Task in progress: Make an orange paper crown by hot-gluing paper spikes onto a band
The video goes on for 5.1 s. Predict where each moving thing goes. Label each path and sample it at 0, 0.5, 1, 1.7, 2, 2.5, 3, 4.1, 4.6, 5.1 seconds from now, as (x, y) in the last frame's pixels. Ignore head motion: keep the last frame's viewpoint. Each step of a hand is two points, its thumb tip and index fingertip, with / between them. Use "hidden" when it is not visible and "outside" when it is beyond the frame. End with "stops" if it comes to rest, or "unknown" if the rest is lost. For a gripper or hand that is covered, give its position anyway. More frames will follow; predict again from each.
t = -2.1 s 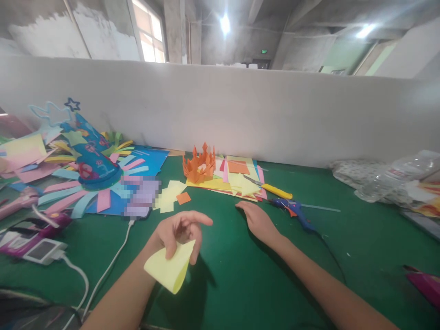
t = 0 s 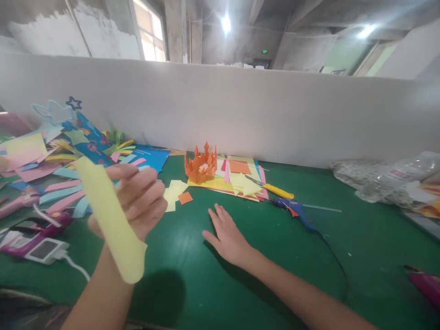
pale yellow folded paper sheet: (111, 220) (205, 202) (220, 191) (224, 222) (224, 224) (225, 224) (224, 223) (218, 229) stops
left hand: (112, 176)/(111, 175) (207, 194)/(206, 187) (220, 187)/(215, 175) (223, 216)/(216, 205) (219, 212)/(212, 207) (219, 213)/(212, 209) (219, 212)/(211, 211) (210, 218)/(211, 218) (209, 219)/(211, 220) (215, 225)/(215, 226)
right hand: (196, 246)/(195, 224) (217, 239)/(214, 225) unknown

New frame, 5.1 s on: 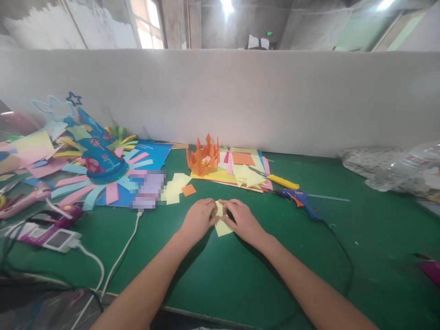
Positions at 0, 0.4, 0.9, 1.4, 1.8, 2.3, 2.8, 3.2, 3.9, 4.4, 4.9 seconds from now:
left hand: (218, 215)/(218, 216) (217, 216)/(223, 211) (222, 218)/(226, 211) (225, 222)/(225, 205) (225, 219)/(219, 201) (224, 215)/(229, 216) (222, 217)/(220, 219) (224, 217)/(226, 217) (219, 211)/(216, 215) (220, 211)/(213, 211) (221, 211)/(217, 200)
right hand: (222, 217)/(222, 215) (229, 222)/(229, 221) (237, 234)/(235, 238) (235, 240)/(228, 239) (253, 218)/(244, 221) (250, 224)/(250, 229) (244, 226)/(239, 221) (231, 228)/(223, 218) (237, 211)/(233, 201) (235, 214)/(234, 199) (240, 225)/(235, 229)

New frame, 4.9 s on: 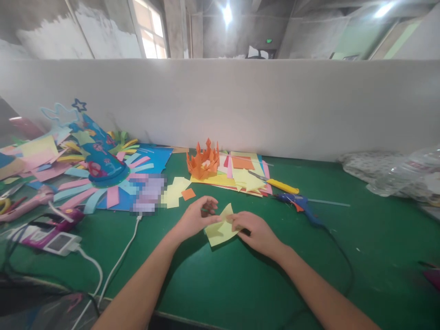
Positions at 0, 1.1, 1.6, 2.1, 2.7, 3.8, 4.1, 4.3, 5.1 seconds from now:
left hand: (220, 215)/(216, 204) (214, 239)/(215, 242) (214, 235)/(215, 240) (214, 231)/(214, 239) (210, 230)/(211, 234) (210, 229)/(212, 236) (212, 231)/(216, 238) (210, 238)/(219, 237) (211, 251)/(225, 234)
right hand: (239, 229)/(234, 234) (232, 232)/(230, 235) (233, 234)/(233, 229) (233, 228)/(234, 233) (232, 226)/(231, 228) (233, 225)/(233, 231) (232, 226)/(234, 230) (233, 226)/(234, 229) (236, 243)/(226, 237)

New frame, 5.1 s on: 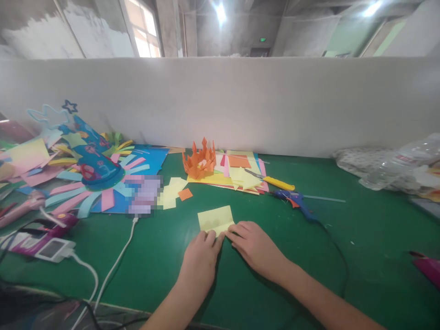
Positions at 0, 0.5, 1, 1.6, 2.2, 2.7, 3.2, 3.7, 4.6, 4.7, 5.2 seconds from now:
left hand: (209, 251)/(223, 233) (197, 256)/(214, 240) (199, 254)/(213, 243) (209, 234)/(212, 241) (211, 230)/(213, 233) (210, 231)/(213, 228) (212, 229)/(214, 235) (212, 231)/(214, 235) (209, 238)/(214, 237) (208, 238)/(214, 236) (211, 240)/(215, 241)
right hand: (233, 241)/(224, 236) (238, 242)/(226, 235) (247, 232)/(237, 230) (220, 215)/(213, 208) (215, 221)/(211, 207) (218, 214)/(217, 217) (222, 226)/(220, 228) (224, 232)/(217, 229) stops

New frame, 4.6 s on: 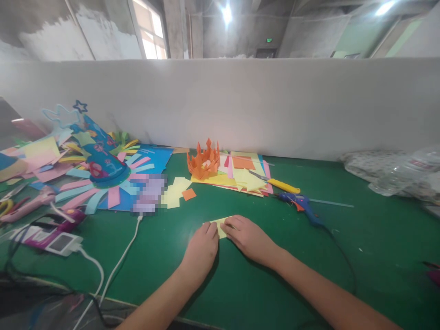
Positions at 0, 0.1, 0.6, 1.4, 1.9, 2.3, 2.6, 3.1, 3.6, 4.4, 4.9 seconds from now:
left hand: (212, 238)/(216, 237) (211, 239)/(216, 236) (214, 240)/(218, 241) (211, 236)/(220, 227) (211, 230)/(215, 228) (214, 231)/(214, 230) (200, 235)/(201, 230) (220, 232)/(218, 222) (227, 232)/(230, 209) (229, 211)/(229, 216) (227, 211)/(230, 213)
right hand: (227, 233)/(220, 230) (227, 233)/(221, 230) (229, 234)/(221, 228) (230, 231)/(220, 224) (242, 225)/(231, 217) (227, 235)/(217, 224) (227, 233)/(217, 223) (230, 230)/(222, 213) (237, 217)/(234, 197) (226, 229)/(226, 229) (225, 230)/(223, 228)

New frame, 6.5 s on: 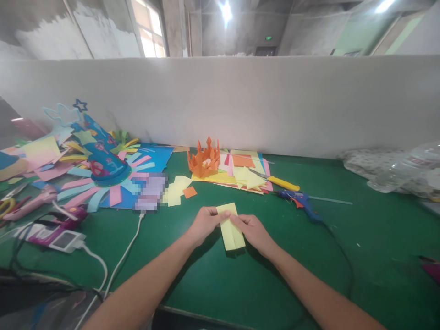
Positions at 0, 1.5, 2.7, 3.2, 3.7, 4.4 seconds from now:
pale yellow folded paper sheet: (231, 227) (230, 227) (217, 216) stops
left hand: (232, 213)/(231, 218) (232, 212)/(230, 219) (208, 217)/(214, 210) (215, 221)/(219, 222) (216, 224)/(219, 221) (219, 222)/(220, 208)
right hand: (230, 216)/(233, 232) (224, 227)/(226, 231) (224, 216)/(228, 213) (223, 221)/(224, 207) (239, 213)/(233, 204) (229, 213)/(228, 194)

